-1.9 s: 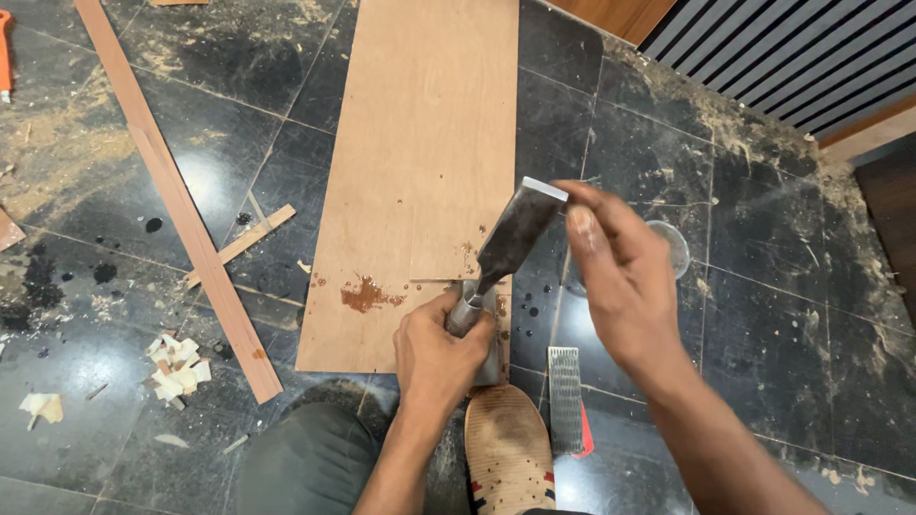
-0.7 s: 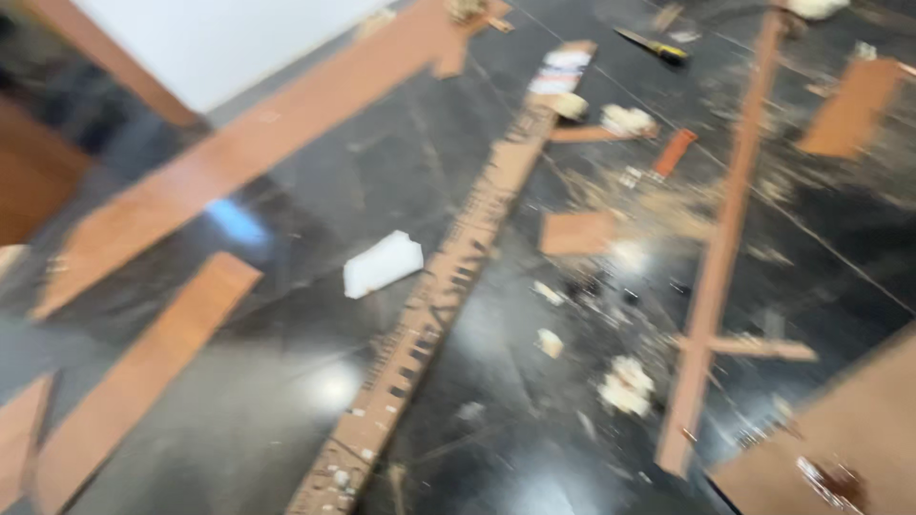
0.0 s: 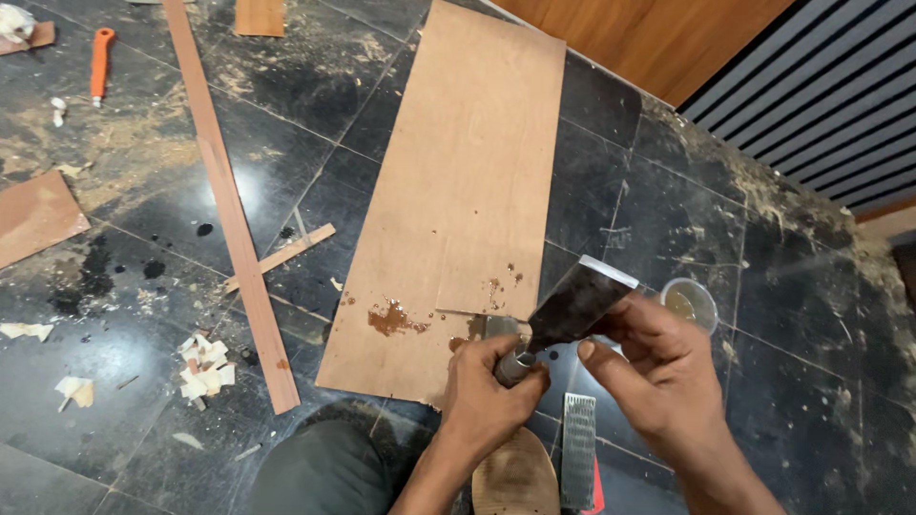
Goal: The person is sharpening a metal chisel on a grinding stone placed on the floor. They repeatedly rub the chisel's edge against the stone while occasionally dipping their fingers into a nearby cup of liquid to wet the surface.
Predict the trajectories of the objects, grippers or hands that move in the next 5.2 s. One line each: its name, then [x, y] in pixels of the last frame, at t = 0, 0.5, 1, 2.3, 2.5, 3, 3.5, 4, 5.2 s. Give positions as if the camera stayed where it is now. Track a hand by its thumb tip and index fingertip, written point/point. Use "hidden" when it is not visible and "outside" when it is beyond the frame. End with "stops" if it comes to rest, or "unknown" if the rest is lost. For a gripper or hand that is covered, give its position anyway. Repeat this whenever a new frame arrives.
wide metal chisel with wooden handle: [530, 345] [527, 327] [540, 322] [546, 333] [545, 326] [541, 321] [544, 314] [531, 304] [538, 303]
left hand: [539, 368]/[526, 374] [542, 352]/[528, 355] [553, 345]/[538, 356] [562, 353]/[557, 350] [567, 352]/[559, 368] [559, 355]/[547, 369] [555, 344]/[542, 359] [546, 335]/[534, 345] [565, 336]/[556, 345]
right hand: [584, 344]/[573, 305] [567, 329]/[558, 299] [561, 307]/[551, 281] [563, 315]/[553, 285] [558, 309]/[545, 294] [554, 278]/[539, 273] [556, 273]/[543, 281] [555, 194]/[557, 235] [542, 256]/[524, 252]

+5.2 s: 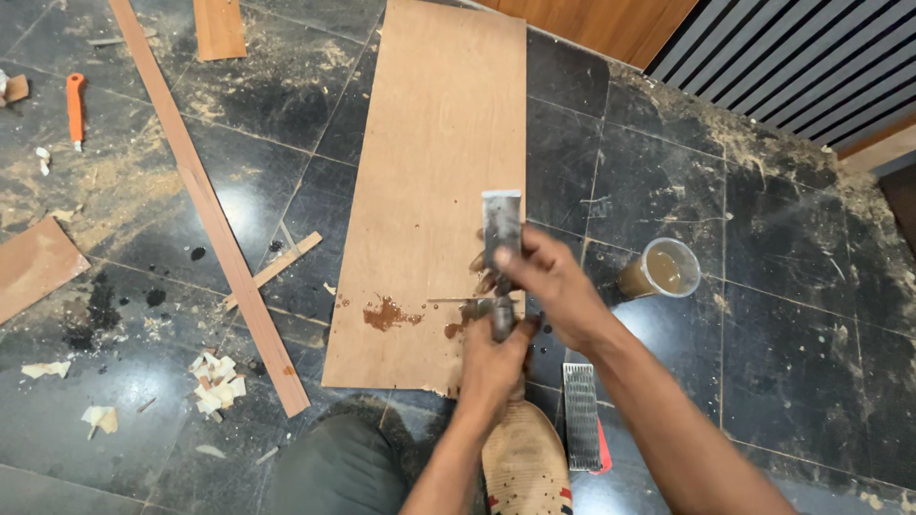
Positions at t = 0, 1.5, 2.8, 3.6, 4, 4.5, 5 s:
wide metal chisel with wooden handle: [502, 293] [541, 326] [547, 321] [550, 340] [544, 351] [542, 357] [570, 371]
left hand: [533, 322]/[527, 331] [488, 377]/[483, 364] [494, 336]/[492, 309] [434, 281]/[425, 266] [426, 277]/[419, 265] [420, 276]/[418, 271] [483, 392]/[481, 339]
right hand: [497, 248]/[482, 246] [505, 363]/[481, 305] [513, 330]/[499, 286] [591, 308]/[526, 292] [574, 304]/[508, 291] [564, 314]/[501, 303] [523, 355]/[502, 319]

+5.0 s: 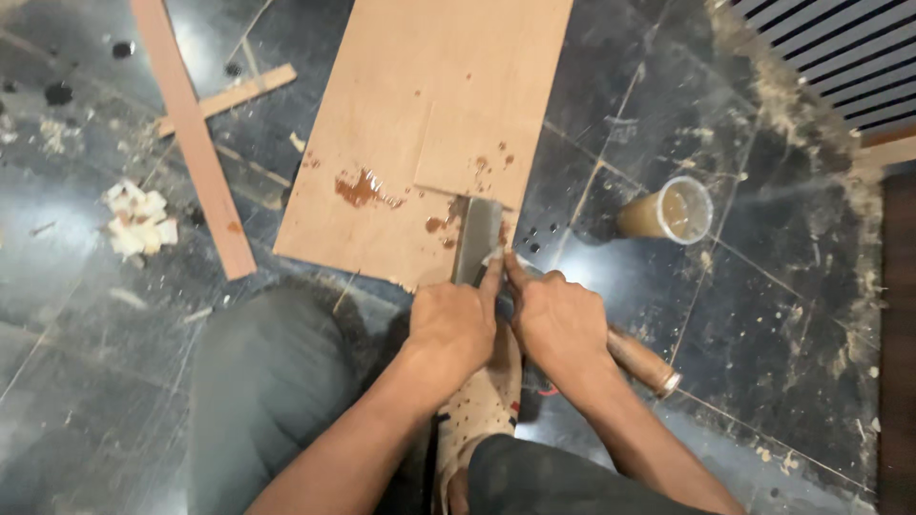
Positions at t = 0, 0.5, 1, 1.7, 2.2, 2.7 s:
wide metal chisel with wooden handle: [580, 318] [570, 326] [567, 277] [566, 307] [557, 361] [578, 276]
left hand: [477, 319]/[485, 261] [482, 341]/[481, 264] [487, 325]/[483, 239] [488, 343]/[480, 258] [482, 315]/[481, 251] [487, 314]/[489, 238]
right hand: [534, 290]/[518, 244] [519, 306]/[503, 254] [519, 292]/[505, 240] [511, 286]/[507, 255] [512, 285]/[510, 251] [520, 278]/[517, 233]

